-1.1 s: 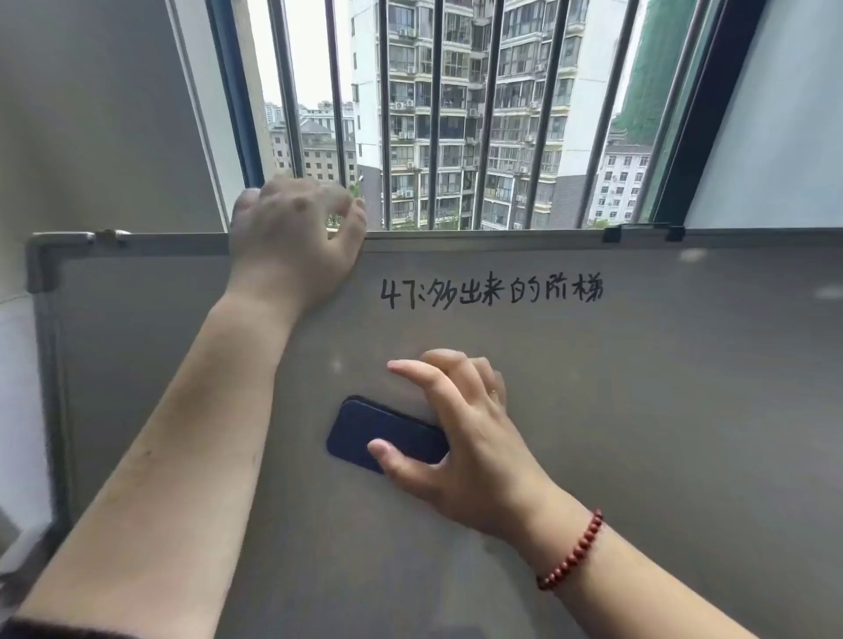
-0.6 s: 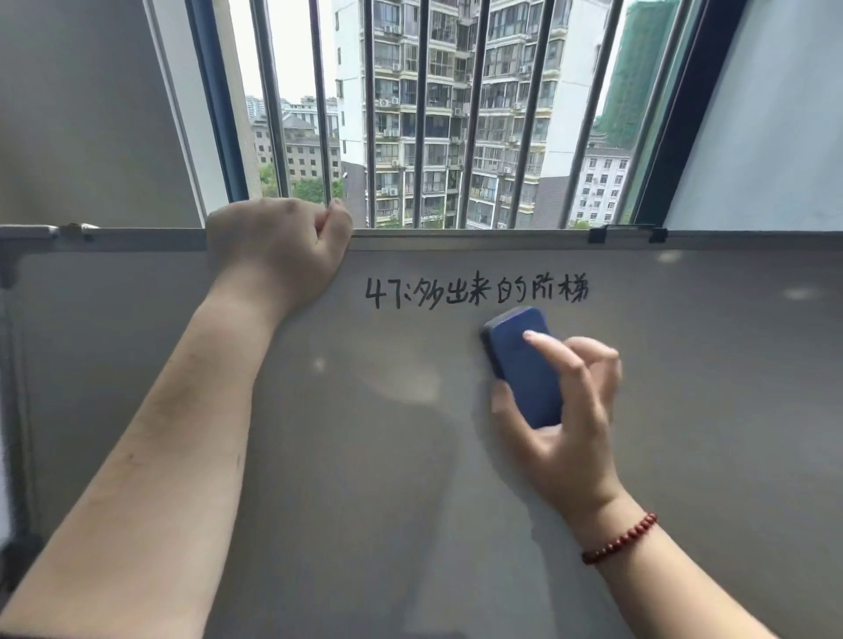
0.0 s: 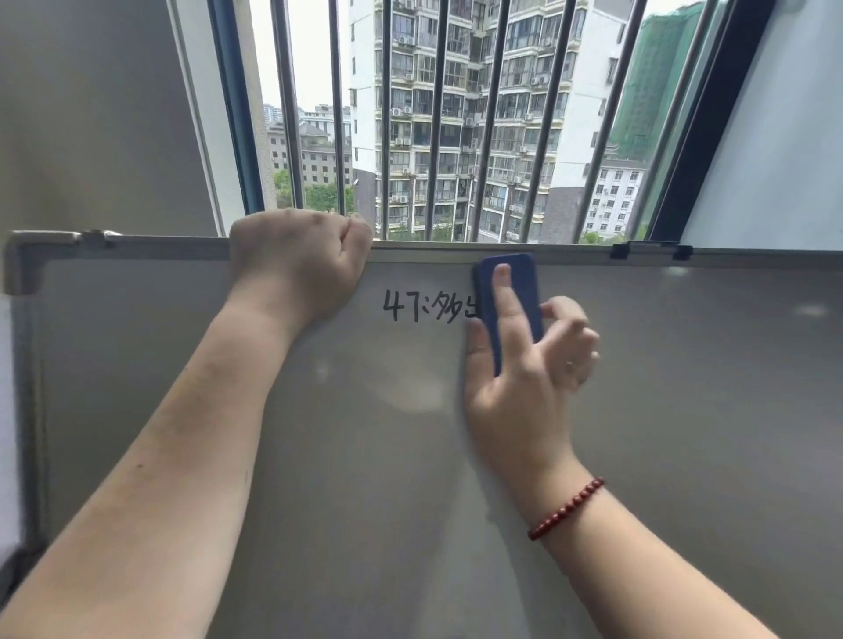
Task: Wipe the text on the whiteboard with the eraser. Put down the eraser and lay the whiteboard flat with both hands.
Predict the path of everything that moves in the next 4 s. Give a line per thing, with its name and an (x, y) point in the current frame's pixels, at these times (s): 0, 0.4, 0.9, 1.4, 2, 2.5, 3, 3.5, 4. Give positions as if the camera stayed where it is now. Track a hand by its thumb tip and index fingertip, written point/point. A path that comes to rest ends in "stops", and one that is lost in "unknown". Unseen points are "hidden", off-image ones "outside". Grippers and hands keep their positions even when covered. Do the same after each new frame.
blue whiteboard eraser: (508, 314) (374, 321) (564, 330) (620, 333) (472, 407) stops
framed whiteboard: (454, 452) (454, 451) (448, 448) (450, 451) (461, 457) (489, 440) (549, 404) (594, 382) (598, 388)
left hand: (355, 207)/(323, 265) (344, 197)/(320, 257) (359, 209)/(329, 260) (362, 215)/(330, 260) (400, 215)/(354, 255) (382, 300)/(387, 244) (466, 258)/(452, 216) (505, 236)/(500, 185) (499, 237)/(506, 173)
right hand: (473, 321)/(506, 268) (361, 346)/(362, 289) (529, 341)/(554, 298) (585, 333)/(623, 295) (479, 336)/(484, 252) (548, 288)/(516, 231) (601, 250)/(575, 213) (635, 239)/(617, 201) (607, 231)/(620, 187)

